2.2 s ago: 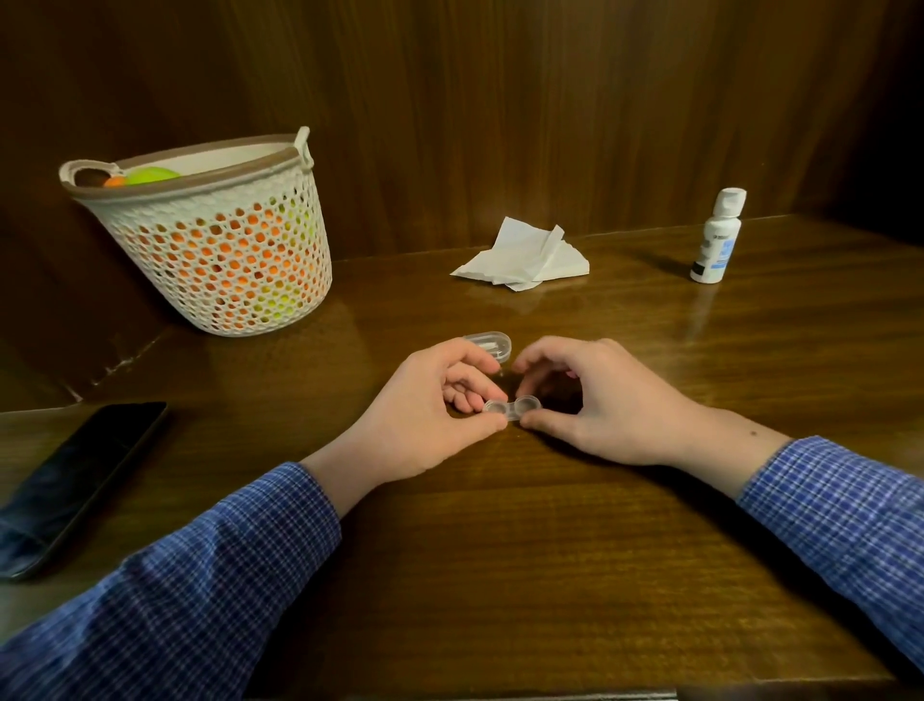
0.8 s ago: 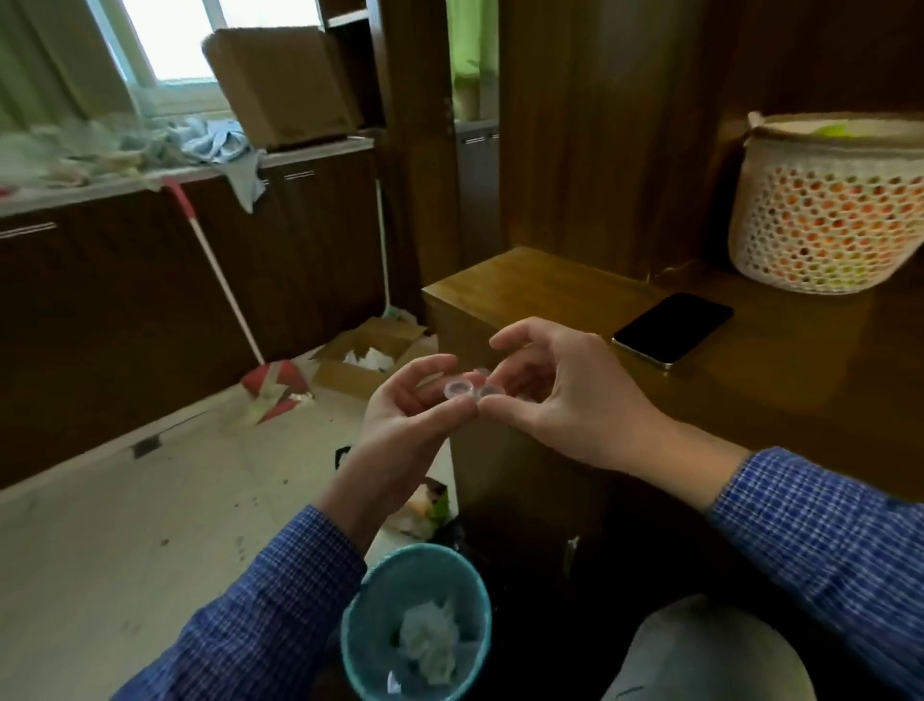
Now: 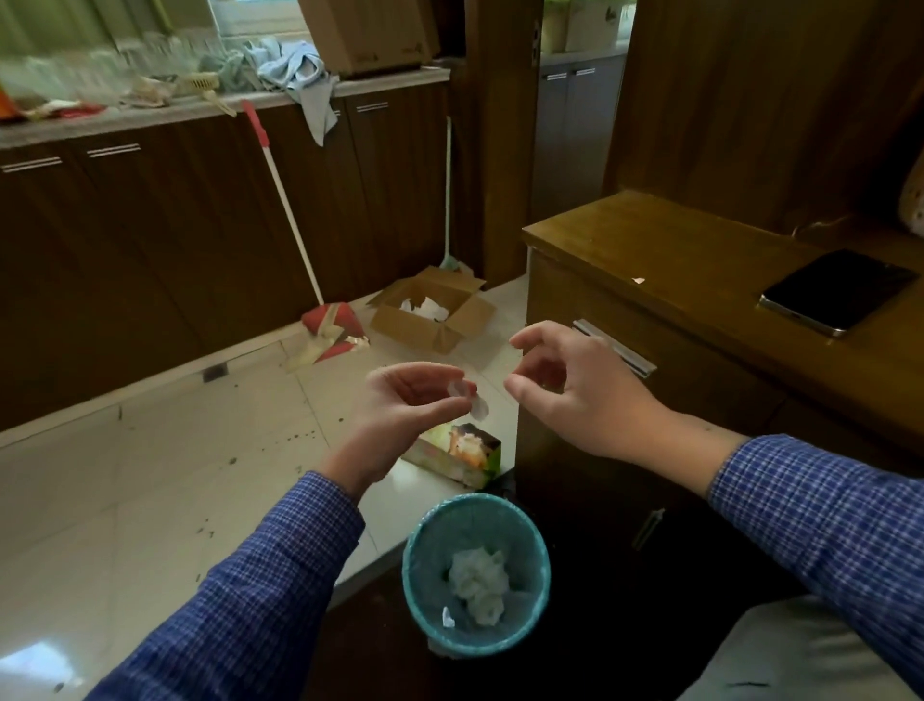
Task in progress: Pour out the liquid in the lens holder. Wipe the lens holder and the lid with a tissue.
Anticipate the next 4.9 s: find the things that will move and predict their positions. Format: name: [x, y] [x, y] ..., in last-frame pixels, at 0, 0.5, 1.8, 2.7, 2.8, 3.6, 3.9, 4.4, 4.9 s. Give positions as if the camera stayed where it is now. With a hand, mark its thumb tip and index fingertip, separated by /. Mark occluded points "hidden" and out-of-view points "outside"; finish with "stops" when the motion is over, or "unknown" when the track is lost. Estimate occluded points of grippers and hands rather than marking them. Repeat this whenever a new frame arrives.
clear double-well contact lens holder: [469, 399] [492, 454] outside outside outside outside outside stops
left hand: [465, 405]/[464, 378] [487, 457]/[504, 446] outside outside outside outside outside outside outside
right hand: [501, 377]/[506, 339] [533, 398]/[530, 367] outside outside outside outside outside outside outside

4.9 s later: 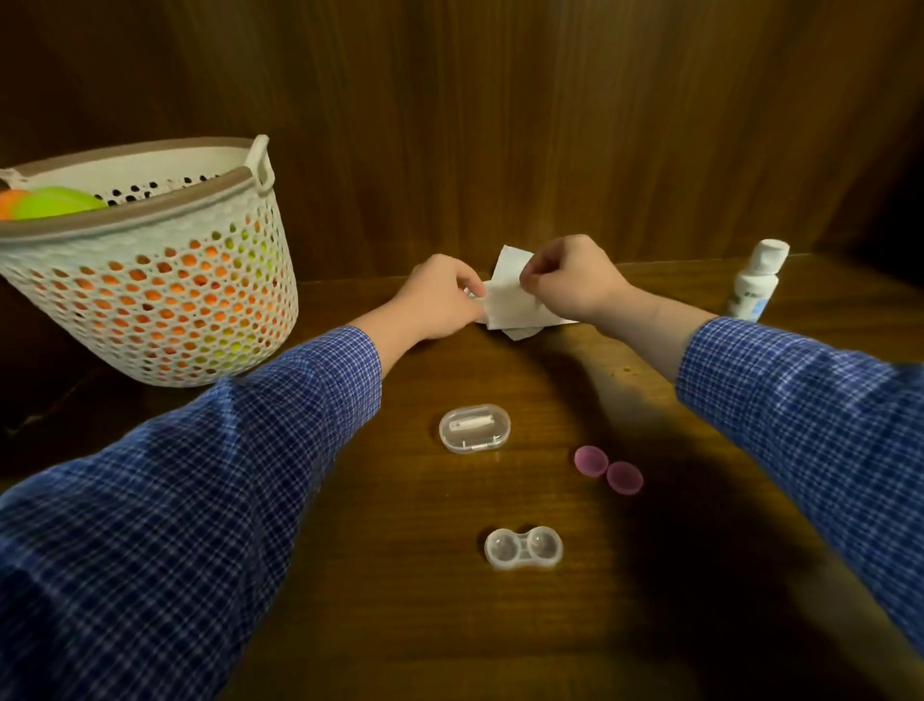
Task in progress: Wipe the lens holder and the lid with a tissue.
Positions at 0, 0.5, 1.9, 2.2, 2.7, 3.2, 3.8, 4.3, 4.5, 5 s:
white tissue sheet: [511, 286] [531, 213] [708, 394] [664, 425] [675, 399] [559, 497] [531, 497] [595, 532] [606, 527] [553, 485]
left hand: [481, 305]/[484, 292] [516, 226]/[523, 230] [564, 335]/[577, 321] [613, 438]/[635, 365] [603, 508]/[568, 361] [461, 352]/[492, 391] [421, 351]/[427, 411] [524, 478]/[513, 478] [517, 444]/[529, 475] [489, 445]/[524, 442]
right hand: [529, 273]/[521, 281] [574, 127]/[568, 135] [823, 67]/[781, 114] [770, 107]/[748, 175] [881, 124]/[820, 227] [673, 402]/[719, 449] [625, 433]/[645, 453] [564, 412]/[570, 414] [567, 408]/[574, 407] [602, 410]/[571, 373]

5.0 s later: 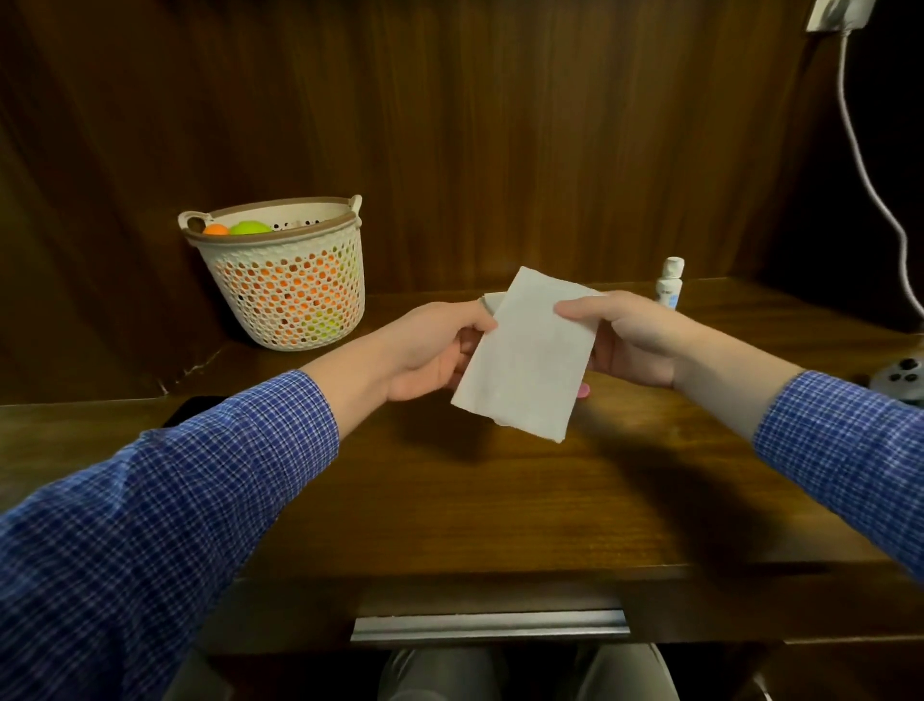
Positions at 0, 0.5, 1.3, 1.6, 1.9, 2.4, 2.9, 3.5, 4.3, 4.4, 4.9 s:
white tissue sheet: [528, 354] [527, 351] [535, 399] [537, 382] [539, 370] [541, 370] [541, 384] [538, 403] [543, 369] [542, 366] [538, 363]
left hand: [496, 326]/[513, 330] [504, 330]/[522, 321] [508, 380]/[512, 375] [504, 367]/[501, 347] [521, 355]/[530, 362] [532, 362]/[543, 359] [502, 383]/[523, 375] [526, 400]/[532, 397] [536, 385]/[537, 353] [537, 385]/[533, 335] [535, 366]/[533, 350]
right hand: [549, 311]/[538, 306] [537, 347]/[523, 333] [550, 360]/[541, 375] [545, 349]/[539, 351] [546, 332]/[540, 339] [549, 337]/[566, 304] [565, 377]/[556, 372] [548, 398]/[550, 377] [554, 352]/[565, 334] [554, 351]/[564, 348] [544, 371]/[530, 358]

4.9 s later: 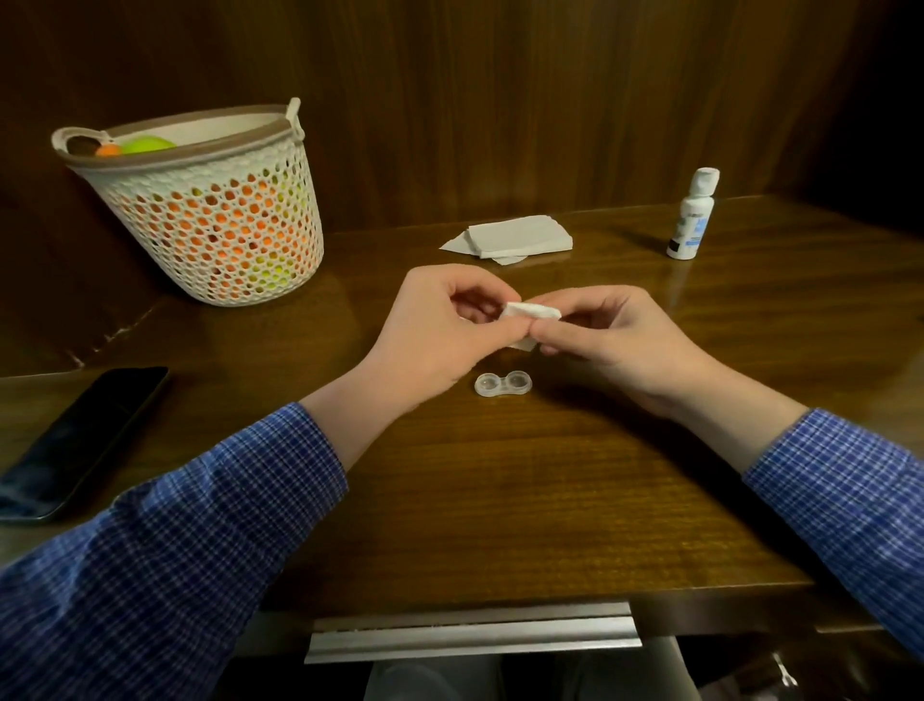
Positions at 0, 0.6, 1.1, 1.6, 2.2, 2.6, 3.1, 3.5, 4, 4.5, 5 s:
clear double-well contact lens holder: [502, 383] [502, 383] [492, 385] [495, 345] [493, 329] [497, 344] [495, 331] [501, 344] [491, 359] [493, 337] [492, 341]
white tissue sheet: [530, 318] [547, 345] [534, 377] [531, 351] [527, 344] [528, 364] [533, 343] [534, 351] [520, 349] [522, 329] [513, 330]
left hand: [525, 323]/[523, 300] [503, 396]/[506, 355] [501, 393]/[504, 383] [498, 370]/[508, 347] [489, 345]/[515, 344] [494, 363]/[515, 365] [501, 358]/[507, 340] [477, 312]/[509, 344] [486, 357]/[504, 335] [487, 336]/[500, 297] [492, 325]/[522, 323]
right hand: [537, 329]/[520, 311] [534, 352]/[519, 346] [518, 395]/[498, 382] [512, 363]/[499, 352] [524, 345]/[502, 329] [512, 367]/[495, 362] [507, 353]/[497, 357] [524, 353]/[515, 349] [503, 356]/[485, 349] [519, 327]/[490, 321] [516, 337]/[491, 313]

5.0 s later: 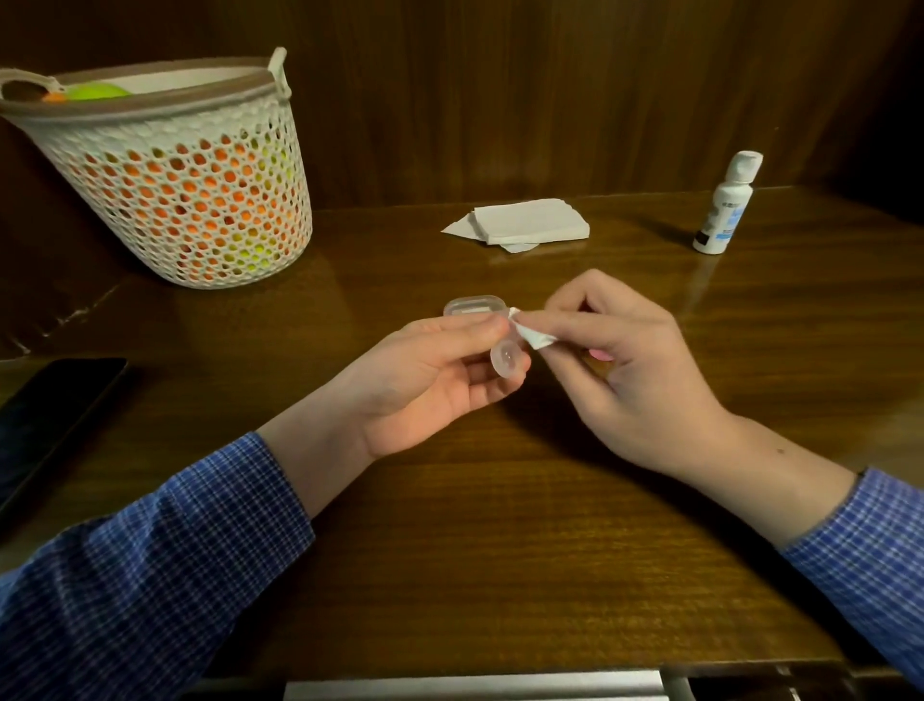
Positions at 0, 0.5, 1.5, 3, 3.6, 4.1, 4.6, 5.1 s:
clear double-well contact lens holder: [507, 344] [505, 354] [500, 356] [507, 335] [507, 339] [504, 323] [503, 321] [499, 350]
white tissue sheet: [533, 332] [541, 338] [533, 351] [534, 350] [538, 372] [564, 323] [547, 340] [529, 373]
left hand: [508, 326]/[541, 324] [494, 338]/[524, 329] [506, 339]/[532, 344] [501, 321]/[526, 316] [500, 327]/[526, 312] [490, 306]/[523, 289] [505, 333]/[513, 297] [505, 345]/[525, 342]
right hand: [536, 341]/[508, 312] [521, 341]/[496, 341] [547, 344]/[513, 327] [525, 351]/[504, 336] [512, 377]/[494, 355] [551, 321]/[529, 305] [523, 346]/[500, 337] [518, 380]/[490, 374]

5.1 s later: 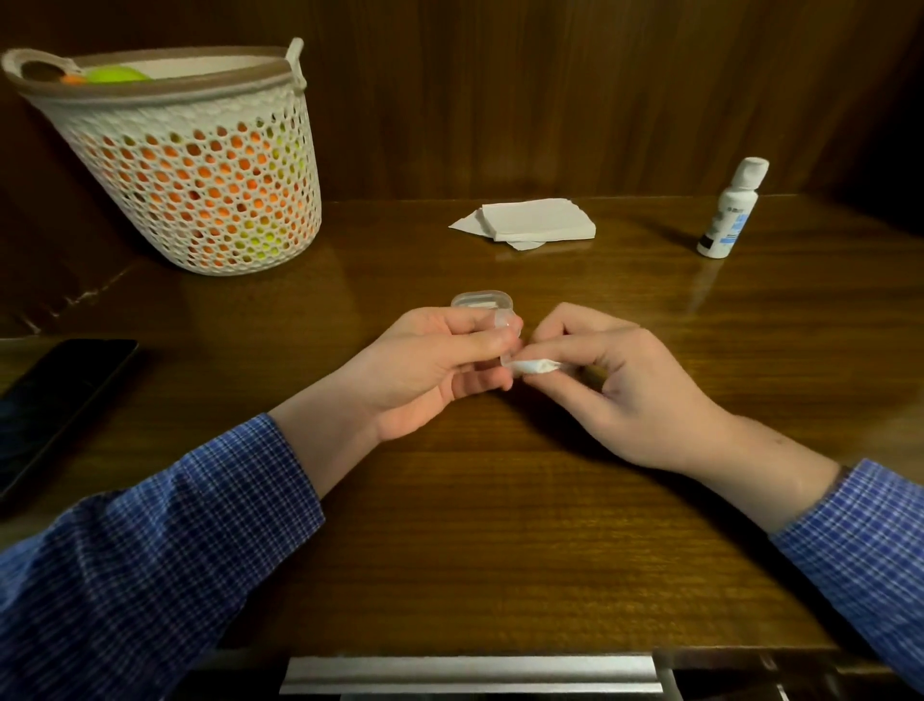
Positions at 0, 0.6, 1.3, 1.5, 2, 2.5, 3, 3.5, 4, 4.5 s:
clear double-well contact lens holder: [507, 343] [524, 322] [533, 322] [535, 341] [528, 344] [524, 345] [519, 358] [514, 328] [513, 334] [507, 326]
white tissue sheet: [536, 366] [557, 340] [571, 325] [567, 325] [566, 329] [553, 333] [560, 336] [548, 342] [551, 354] [598, 324]
left hand: [512, 337]/[531, 336] [512, 316]/[521, 299] [527, 336]/[531, 282] [530, 334]/[539, 293] [522, 329]/[551, 343] [523, 330]/[552, 343] [516, 340]/[531, 372] [513, 315]/[536, 327] [512, 323]/[528, 324] [506, 326]/[519, 314]
right hand: [525, 372]/[498, 365] [527, 347]/[519, 341] [556, 318]/[524, 326] [559, 323]/[525, 318] [555, 327]/[538, 336] [546, 339]/[524, 324] [532, 344]/[522, 355] [529, 348]/[510, 337] [515, 363]/[503, 353] [575, 316]/[566, 314]

